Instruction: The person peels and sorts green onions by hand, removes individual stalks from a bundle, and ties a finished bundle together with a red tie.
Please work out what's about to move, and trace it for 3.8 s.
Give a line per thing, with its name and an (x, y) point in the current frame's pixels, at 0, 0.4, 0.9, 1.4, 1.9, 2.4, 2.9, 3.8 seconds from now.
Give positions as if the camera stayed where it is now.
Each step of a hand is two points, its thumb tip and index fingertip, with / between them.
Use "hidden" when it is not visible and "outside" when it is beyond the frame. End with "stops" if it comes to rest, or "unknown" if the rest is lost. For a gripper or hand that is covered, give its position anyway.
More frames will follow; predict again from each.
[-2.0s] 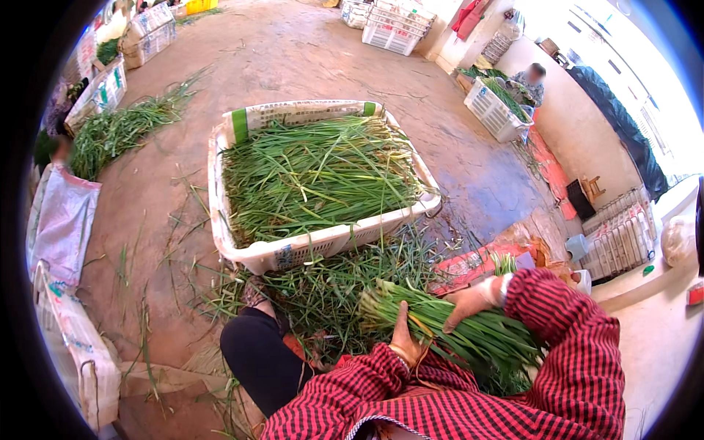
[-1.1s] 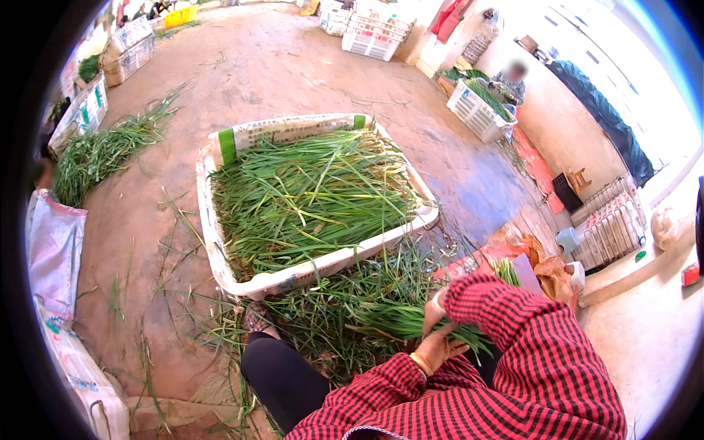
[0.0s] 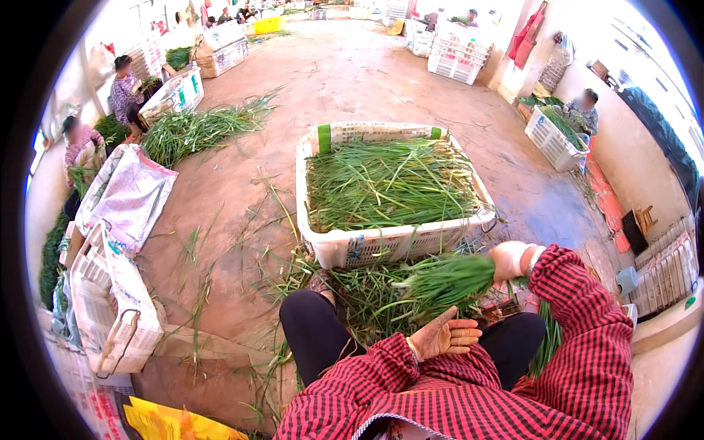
bundle of green onions: (449, 282) (437, 305) (413, 305) (465, 309) (417, 316) (399, 342) (368, 332) (378, 341)
left hand: (453, 307)/(476, 325) (437, 301)/(453, 329) (426, 309)/(437, 319) (448, 347)/(452, 340) (388, 386)/(395, 355) (372, 417)/(380, 384) (356, 411)/(358, 382) (361, 407)/(360, 385)
right hand: (497, 279)/(499, 268) (478, 309)/(478, 297) (433, 348)/(433, 325) (491, 307)/(459, 307) (485, 258)/(468, 253) (451, 266)/(446, 259) (495, 278)/(499, 273) (439, 278)/(432, 266)

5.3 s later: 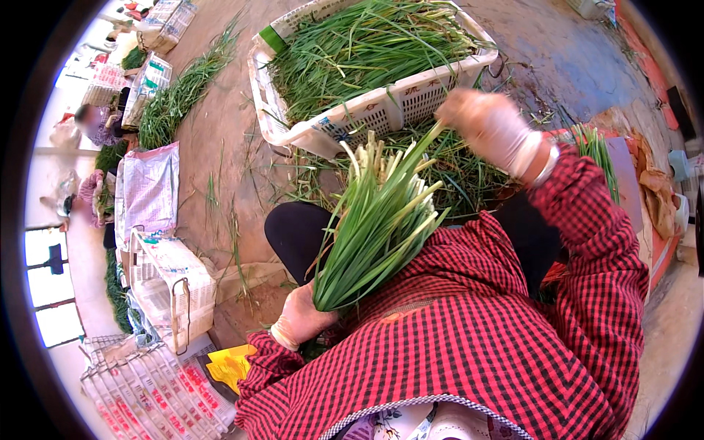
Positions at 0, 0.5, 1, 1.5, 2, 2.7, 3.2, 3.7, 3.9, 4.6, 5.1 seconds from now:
bundle of green onions: (372, 233) (367, 245) (356, 234) (352, 238) (342, 259) (349, 257) (347, 258) (340, 258) (341, 258) (354, 265) (354, 262)
left hand: (341, 312)/(340, 279) (334, 305)/(333, 264) (313, 290)/(315, 245) (295, 286)/(312, 251) (300, 287)/(320, 254) (294, 284)/(301, 256) (298, 295)/(294, 272) (299, 298)/(296, 273) (301, 298)/(297, 274) stops
right hand: (463, 120)/(450, 117) (410, 207)/(394, 197) (485, 173)/(478, 169) (413, 203)/(402, 193) (370, 240)/(363, 215) (412, 234)/(414, 241) (497, 178)/(494, 162) (369, 239)/(378, 217) (369, 241)/(371, 220) (467, 223)/(465, 223) (410, 217)/(415, 214)

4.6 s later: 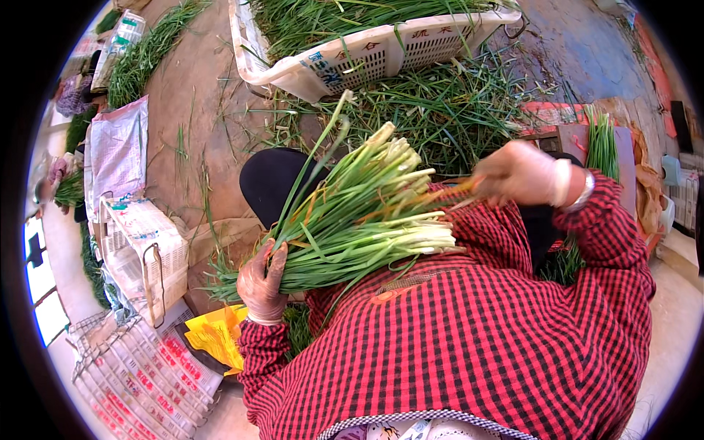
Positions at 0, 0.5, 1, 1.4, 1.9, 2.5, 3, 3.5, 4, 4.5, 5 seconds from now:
bundle of green onions: (343, 225) (343, 222) (348, 221) (346, 223) (332, 222) (328, 225) (329, 227) (321, 229) (326, 228) (331, 227) (324, 230)
left hand: (284, 268)/(284, 243) (285, 262)/(283, 239) (284, 260)/(285, 239) (280, 260)/(286, 238) (259, 262)/(264, 247) (268, 268)/(262, 241) (265, 268)/(261, 246) (263, 268)/(257, 247) (267, 268)/(263, 243) (265, 263)/(263, 242) (265, 262)/(257, 238)
right hand: (481, 187)/(477, 187) (416, 174)/(421, 170) (432, 145)/(422, 125) (417, 174)/(411, 167) (414, 182)/(406, 177) (407, 171)/(404, 163) (487, 106)/(475, 101) (386, 141)/(371, 106) (374, 153)/(368, 145) (461, 112)/(463, 101) (368, 190)/(367, 174)

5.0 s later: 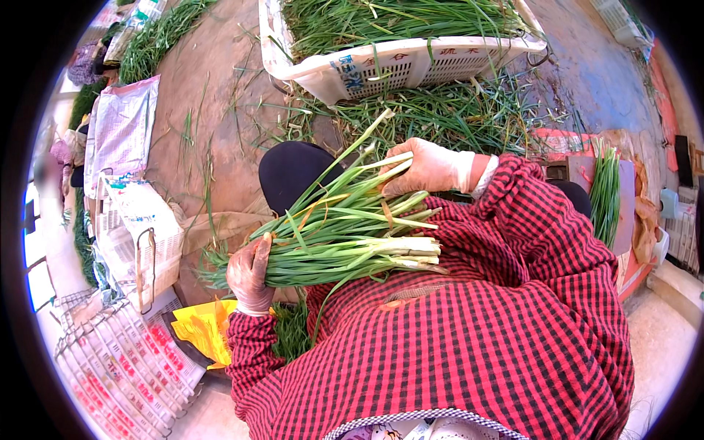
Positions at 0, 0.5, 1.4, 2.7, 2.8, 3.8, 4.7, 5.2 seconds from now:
bundle of green onions: (336, 233) (336, 235) (323, 231) (338, 231) (338, 231) (343, 237) (334, 203) (300, 193)
left hand: (271, 259)/(268, 234) (275, 260)/(265, 235) (274, 264)/(275, 236) (280, 268)/(273, 242) (281, 269)/(274, 242) (286, 268)/(279, 245) (308, 271)/(292, 243) (304, 287)/(306, 261)
right hand: (385, 198)/(385, 182) (465, 204)/(463, 196) (383, 203)/(393, 191) (397, 187)/(395, 172) (392, 189)/(392, 172) (515, 118)/(503, 95) (493, 140)/(501, 139) (437, 97)/(426, 89)

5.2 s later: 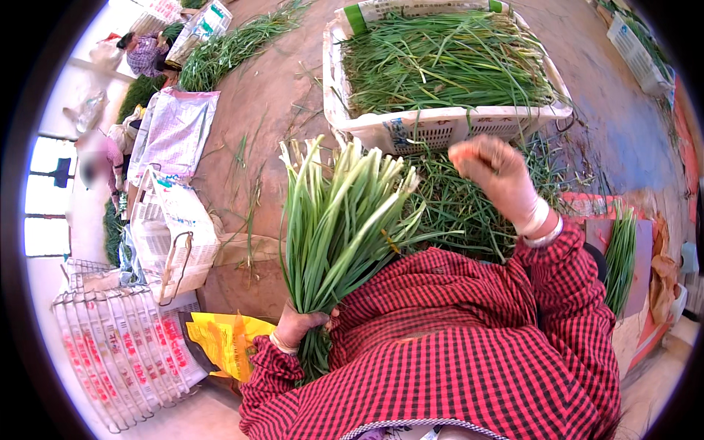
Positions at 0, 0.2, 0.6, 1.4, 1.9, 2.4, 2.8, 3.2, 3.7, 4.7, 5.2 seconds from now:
bundle of green onions: (336, 236) (368, 251) (393, 278) (400, 277) (397, 269) (380, 262) (385, 272) (388, 273) (374, 257) (373, 247) (359, 241)
left hand: (325, 320)/(331, 298) (343, 331)/(345, 307) (353, 343)/(359, 320) (354, 336)/(362, 314) (355, 335)/(360, 315) (346, 336)/(351, 307) (350, 334)/(355, 312) (350, 334)/(355, 313) (341, 339)/(353, 314) (355, 334)/(366, 310) (340, 326)/(352, 301)
right hand: (462, 165)/(454, 158) (414, 184)/(409, 167) (459, 194)/(452, 196) (449, 225)/(443, 222) (536, 153)/(529, 147) (459, 208)/(447, 216) (520, 159)/(502, 167) (492, 187)/(481, 188) (547, 156)/(540, 152) (434, 194)/(430, 203) (558, 168)/(559, 167)

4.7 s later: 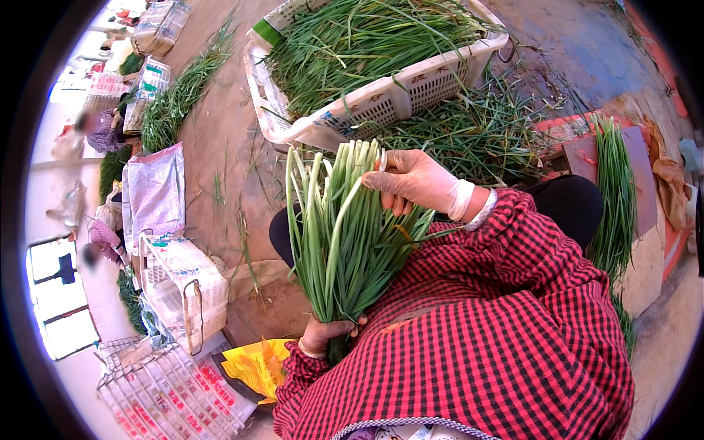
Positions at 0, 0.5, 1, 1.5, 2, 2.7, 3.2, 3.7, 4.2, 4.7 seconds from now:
bundle of green onions: (343, 242) (326, 241) (317, 230) (315, 230) (315, 231) (294, 232) (310, 234) (311, 236) (306, 231) (312, 231)
left hand: (349, 328)/(356, 303) (331, 325)/(338, 298) (329, 315)/(335, 286) (319, 325)/(340, 295) (318, 326)/(340, 298) (304, 337)/(316, 299) (321, 331)/(329, 291) (315, 337)/(326, 301) (313, 336)/(328, 303) (317, 332)/(329, 295)
right hand: (369, 175)/(373, 184) (505, 101)/(509, 100) (366, 331)/(370, 326) (419, 170)/(411, 142) (497, 105)/(493, 113) (433, 186)/(418, 173) (423, 176)/(407, 174) (505, 148)/(505, 137) (434, 177)/(413, 159) (429, 164)/(421, 175)

